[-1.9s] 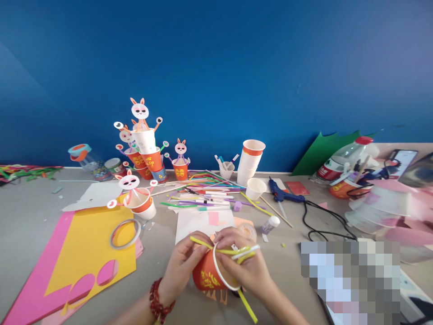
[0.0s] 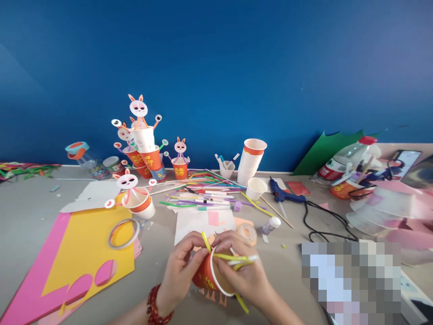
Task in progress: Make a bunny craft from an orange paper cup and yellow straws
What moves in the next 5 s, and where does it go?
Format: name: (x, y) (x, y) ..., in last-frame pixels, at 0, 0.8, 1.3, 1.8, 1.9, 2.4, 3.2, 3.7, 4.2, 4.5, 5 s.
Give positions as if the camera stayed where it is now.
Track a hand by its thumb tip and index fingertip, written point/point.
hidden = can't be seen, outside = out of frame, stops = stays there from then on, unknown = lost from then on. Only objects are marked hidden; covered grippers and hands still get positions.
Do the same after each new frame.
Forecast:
orange paper cup with yellow straws: (211, 271) (212, 270) (213, 270) (213, 269) (214, 270) (212, 268) (215, 267) (216, 261) (207, 251) (203, 250) (202, 248)
left hand: (206, 247)/(209, 253) (208, 251)/(211, 250) (206, 249)/(211, 252) (207, 250)/(211, 256) (207, 250)/(211, 255) (207, 247)/(210, 253) (206, 256)/(214, 252) (224, 278)/(217, 239) (201, 247)/(198, 223) (196, 245)/(194, 222) (196, 248)/(190, 222)
right hand: (218, 255)/(216, 255) (220, 253)/(219, 253) (217, 254)/(217, 256) (219, 254)/(217, 257) (220, 254)/(217, 257) (218, 253)/(215, 256) (216, 250)/(215, 252) (220, 245)/(219, 242) (233, 251)/(228, 244) (227, 255)/(220, 255) (233, 261)/(228, 254)

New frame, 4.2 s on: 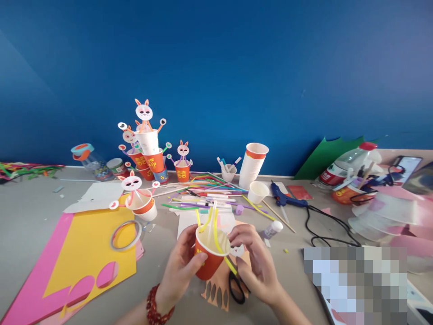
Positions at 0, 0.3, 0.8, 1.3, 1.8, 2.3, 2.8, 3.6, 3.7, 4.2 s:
orange paper cup with yellow straws: (210, 254) (206, 253) (205, 250) (205, 250) (206, 252) (204, 252) (203, 252) stops
left hand: (204, 250)/(201, 226) (199, 247)/(197, 224) (199, 250)/(193, 225) (200, 251)/(193, 225) (201, 252)/(195, 227) (201, 246)/(196, 226) (199, 246)/(194, 226) (198, 243)/(194, 226) (199, 244)/(194, 226) (200, 250)/(187, 221)
right hand: (236, 254)/(231, 247) (230, 258)/(224, 257) (236, 264)/(232, 257) (232, 260)/(226, 251) (228, 254)/(221, 247) (225, 245)/(218, 243) (224, 245)/(218, 242) (222, 245)/(216, 243) (223, 246)/(216, 243) (222, 259)/(219, 233)

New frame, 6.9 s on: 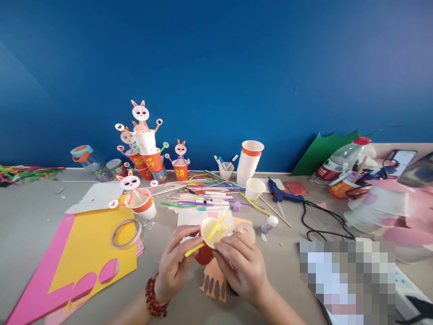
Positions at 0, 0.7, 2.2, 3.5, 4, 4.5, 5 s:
orange paper cup with yellow straws: (210, 242) (212, 252) (214, 282) (214, 275) (207, 248) stops
blue hot glue gun: (281, 194) (281, 194) (281, 194) (281, 194) (281, 194) (278, 192) (272, 210)
left hand: (193, 250)/(204, 239) (198, 240)/(203, 242) (201, 253)/(202, 257) (199, 246)/(203, 250) (188, 235)/(194, 235) stops
right hand: (219, 251)/(214, 249) (218, 245)/(212, 244) (209, 225)/(222, 234) (211, 224)/(212, 225) (298, 204)/(293, 199) (286, 196)/(281, 193) unknown

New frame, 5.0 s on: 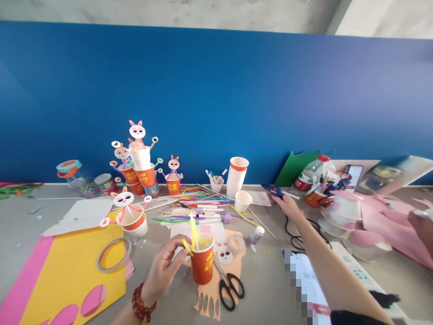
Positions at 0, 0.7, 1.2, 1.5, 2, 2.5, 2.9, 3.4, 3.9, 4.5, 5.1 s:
blue hot glue gun: (258, 220) (244, 267) (232, 283) (232, 286) (234, 284) (235, 281) (235, 280) (235, 282) (249, 277) (262, 202) (263, 208)
left hand: (185, 248)/(190, 249) (186, 250)/(191, 249) (190, 260)/(197, 255) (193, 264)/(200, 259) (193, 265)/(201, 260) (193, 267)/(201, 259) (193, 267)/(201, 259) (193, 266)/(201, 260) (192, 264)/(200, 259) stops

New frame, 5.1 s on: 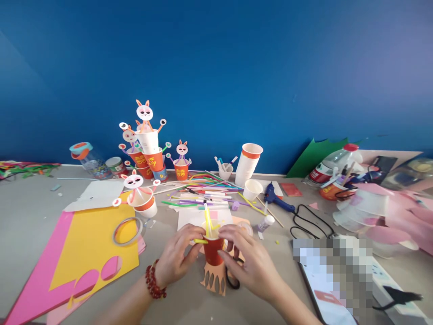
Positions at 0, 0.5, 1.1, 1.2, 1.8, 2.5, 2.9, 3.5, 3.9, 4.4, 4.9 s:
orange paper cup with yellow straws: (214, 246) (213, 249) (214, 247) (215, 246) (215, 240) (214, 259) (215, 262) (210, 266) (209, 277) (210, 277) (207, 279)
left hand: (199, 244)/(206, 240) (201, 243)/(208, 240) (202, 244)/(208, 237) (203, 244)/(208, 238) (201, 244)/(206, 242) (191, 245)/(194, 245) (193, 247)/(196, 247) (187, 245)/(191, 247) (185, 250)/(189, 251) (184, 259)/(188, 259) (182, 257)/(187, 257)
right hand: (227, 248)/(220, 237) (215, 246)/(212, 242) (216, 244)/(214, 247) (216, 244)/(215, 246) (217, 250)/(214, 240) (225, 235)/(223, 229) (226, 237)/(226, 232) (226, 244)/(228, 238) (230, 252)/(230, 249) (238, 245)/(238, 243) (233, 260)/(229, 248)

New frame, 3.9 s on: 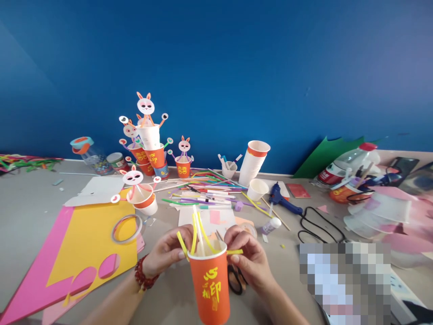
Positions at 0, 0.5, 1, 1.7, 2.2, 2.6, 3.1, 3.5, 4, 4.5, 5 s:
orange paper cup with yellow straws: (210, 283) (211, 284) (207, 286) (207, 287) (210, 285) (210, 287) (208, 294) (209, 293) (206, 293) (208, 292) (208, 290)
left hand: (184, 253)/(189, 254) (183, 263)/(188, 262) (181, 261)/(186, 261) (181, 263)/(185, 260) (182, 263)/(186, 261) (185, 264)/(190, 262) (184, 270)/(187, 268) (185, 270)/(187, 268) (183, 270)/(186, 267) (186, 268)/(187, 267) (186, 267)/(187, 267)
right hand: (233, 257)/(234, 253) (243, 249)/(242, 248) (237, 266)/(232, 252) (239, 257)/(237, 252) (240, 252)/(232, 251) (237, 251)/(231, 254) (238, 264)/(231, 264) (236, 263)/(228, 257) (234, 279)/(232, 265) (231, 278)/(233, 261) (232, 272)/(232, 259)

